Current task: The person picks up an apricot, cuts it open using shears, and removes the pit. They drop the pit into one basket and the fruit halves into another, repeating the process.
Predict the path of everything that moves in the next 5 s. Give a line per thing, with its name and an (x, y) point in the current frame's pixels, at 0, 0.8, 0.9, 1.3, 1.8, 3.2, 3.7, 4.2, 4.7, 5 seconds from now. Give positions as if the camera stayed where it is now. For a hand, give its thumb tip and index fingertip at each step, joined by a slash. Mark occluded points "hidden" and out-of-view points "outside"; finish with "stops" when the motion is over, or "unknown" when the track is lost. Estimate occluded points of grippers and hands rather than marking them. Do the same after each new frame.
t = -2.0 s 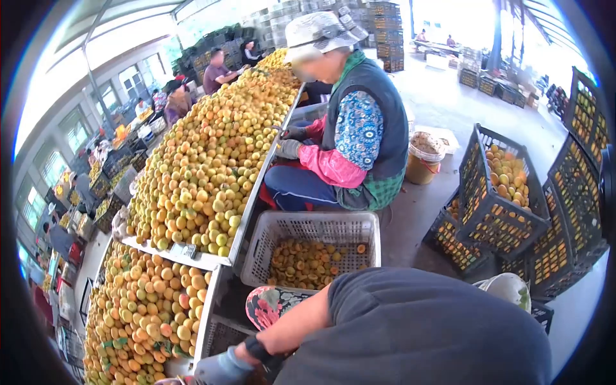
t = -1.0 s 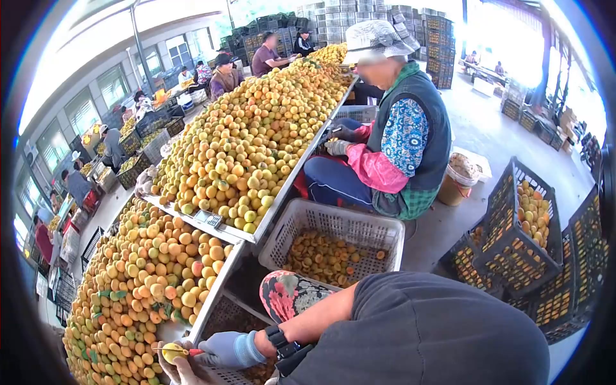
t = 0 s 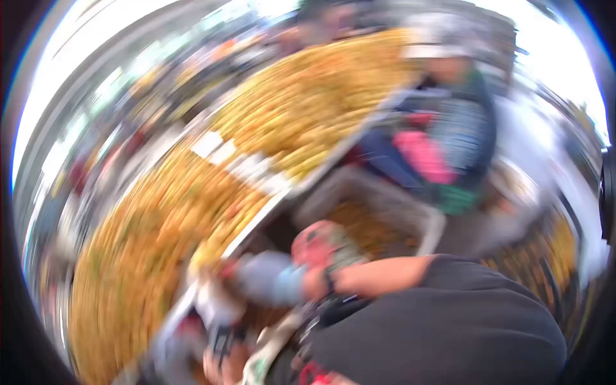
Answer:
yellow-green apricot: hidden outside outside outside outside hidden (167, 381) (163, 373) (159, 367) (156, 354)
red-handled pitting knife: hidden outside outside outside outside (161, 360) (178, 365) (182, 360) (183, 359) (178, 351)

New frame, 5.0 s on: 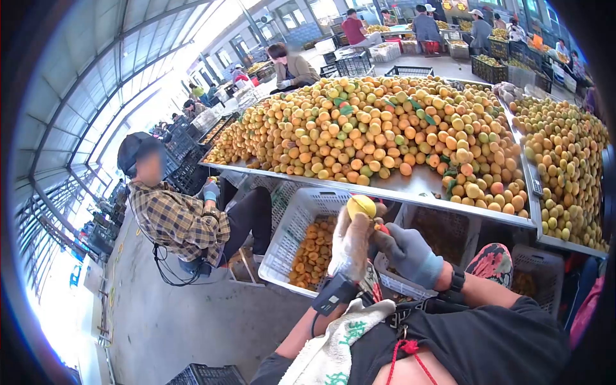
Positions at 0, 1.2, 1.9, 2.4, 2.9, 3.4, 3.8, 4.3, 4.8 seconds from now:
yellow-green apricot: (361, 207) (361, 217) (361, 225) (364, 223) (373, 228) (374, 227) (370, 230) stops
red-handled pitting knife: (380, 227) (379, 232) (438, 214) (427, 228) (393, 260) (392, 256) (401, 251) (415, 234) (431, 241)
left hand: (356, 210)/(363, 199) (350, 213)/(363, 212) (366, 235)/(361, 214) (366, 224)/(368, 215) (360, 229)/(371, 224) (365, 227)/(378, 224) (368, 229)/(371, 223) (357, 222)/(376, 230) (354, 218)/(374, 225)
right hand: (376, 238)/(379, 237) (375, 241)/(376, 246) (402, 212)/(407, 212) (389, 227)/(388, 229) (378, 254)/(382, 248) (381, 255)/(383, 246) (379, 251)/(380, 243) (386, 236)/(385, 234) (401, 234)/(397, 234)

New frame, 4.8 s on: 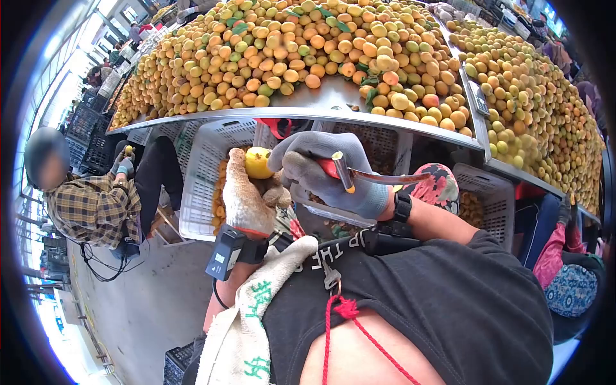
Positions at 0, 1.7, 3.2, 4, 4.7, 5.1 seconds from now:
yellow-green apricot: (258, 162) hidden (260, 173) (243, 167) (171, 224) (187, 235)
red-handled pitting knife: (339, 170) (329, 160) (318, 180) (299, 191) (216, 223) (192, 217)
left hand: (235, 151)/(264, 155) (265, 174)/(278, 181) (266, 169)/(273, 171) (230, 165)/(244, 162) (161, 227)/(177, 218) (187, 237)/(185, 221)
right hand: (290, 167)/(284, 167) (284, 177)/(283, 174) (274, 181)/(275, 193) (251, 185)/(256, 194) (184, 220)/(197, 229) (174, 221)/(178, 221)

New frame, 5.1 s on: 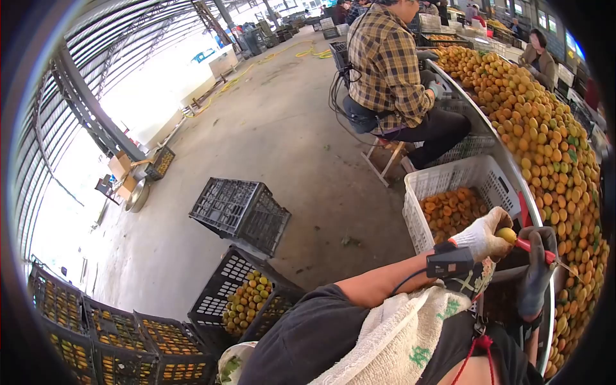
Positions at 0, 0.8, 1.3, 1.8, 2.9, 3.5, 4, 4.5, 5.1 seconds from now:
yellow-green apricot: (506, 237) (521, 282) (515, 305) (528, 283) (530, 279) (544, 279) (533, 284) (535, 275) (540, 281)
red-handled pitting knife: (545, 255) (567, 272) (562, 274) (580, 282) (545, 281) (554, 283) (548, 285) (568, 289) (570, 304)
left hand: (514, 243)/(510, 228) (527, 294)/(527, 284) (516, 306)/(519, 304) (524, 297)/(536, 279) (532, 279)/(534, 277) (542, 291)/(543, 283) (533, 297)/(537, 288) (543, 269)/(539, 271) (550, 262)/(545, 282)
right hand: (536, 237)/(530, 236) (566, 253)/(559, 261) (554, 262)/(550, 281) (580, 262)/(569, 267) (535, 290)/(542, 277) (549, 286)/(549, 277) (543, 283)/(540, 284) (565, 286)/(564, 284) (571, 286)/(565, 288)

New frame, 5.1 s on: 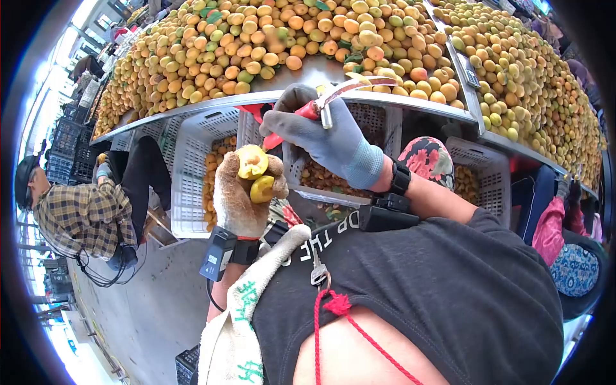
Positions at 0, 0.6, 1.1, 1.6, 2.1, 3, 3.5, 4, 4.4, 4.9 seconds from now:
yellow-green apricot: (254, 169) (253, 163) (250, 162) (255, 163) (253, 162) (261, 156) (288, 142) (298, 176) (277, 157) (279, 154)
red-handled pitting knife: (314, 110) (287, 108) (334, 99) (327, 105) (332, 96) (308, 90) (339, 68) (335, 72) (302, 114) (291, 154)
left hand: (229, 153)/(265, 153) (260, 161)/(257, 137) (256, 162)/(253, 137) (266, 165)/(260, 134) (272, 157)/(255, 135) (269, 149)/(273, 140) (292, 135)/(291, 131) (277, 138)/(297, 147) (262, 129)/(278, 133) (270, 135)/(287, 150)
right hand: (269, 119)/(278, 123) (269, 141)/(266, 132) (272, 108)/(270, 120) (267, 116)/(264, 118) (279, 92)/(276, 134) (278, 91)/(274, 102) (309, 60)/(323, 92) (305, 72)/(322, 98) (288, 123)/(276, 112) (291, 163)/(284, 144)

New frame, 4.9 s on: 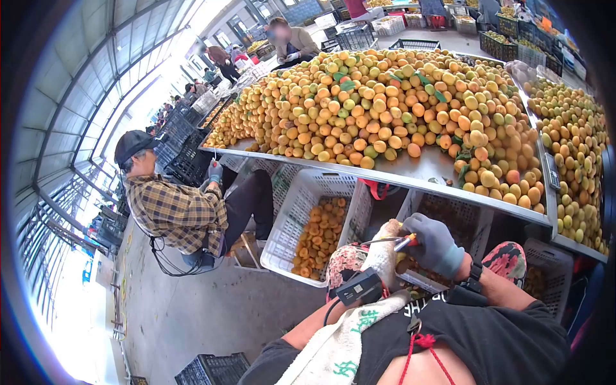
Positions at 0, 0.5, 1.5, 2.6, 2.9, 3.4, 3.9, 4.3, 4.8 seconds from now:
yellow-green apricot: (397, 236) (398, 234) (328, 218) hidden hidden hidden hidden hidden hidden
red-handled pitting knife: (408, 240) (413, 240) (430, 224) (460, 193) (439, 208) (438, 214) (435, 208) (443, 213) (442, 217)
orange apricot: hidden hidden hidden (428, 173) (421, 203) (422, 215) (420, 214) (418, 201) (423, 194)
left hand: (395, 220)/(404, 235) (402, 234)/(408, 239) (329, 208)/(328, 211) (428, 179)/(430, 161) (418, 221)/(425, 184) (423, 233)/(431, 206) (423, 228)/(428, 205) (420, 211)/(420, 184) (427, 204)/(423, 181)
right hand: (406, 247)/(406, 231) (405, 251)/(410, 242) (429, 233)/(435, 224) (458, 201)/(456, 200) (441, 216)/(440, 214) (440, 223)/(439, 226) (438, 216)/(433, 239) (449, 218)/(441, 241) (441, 225)/(439, 231)

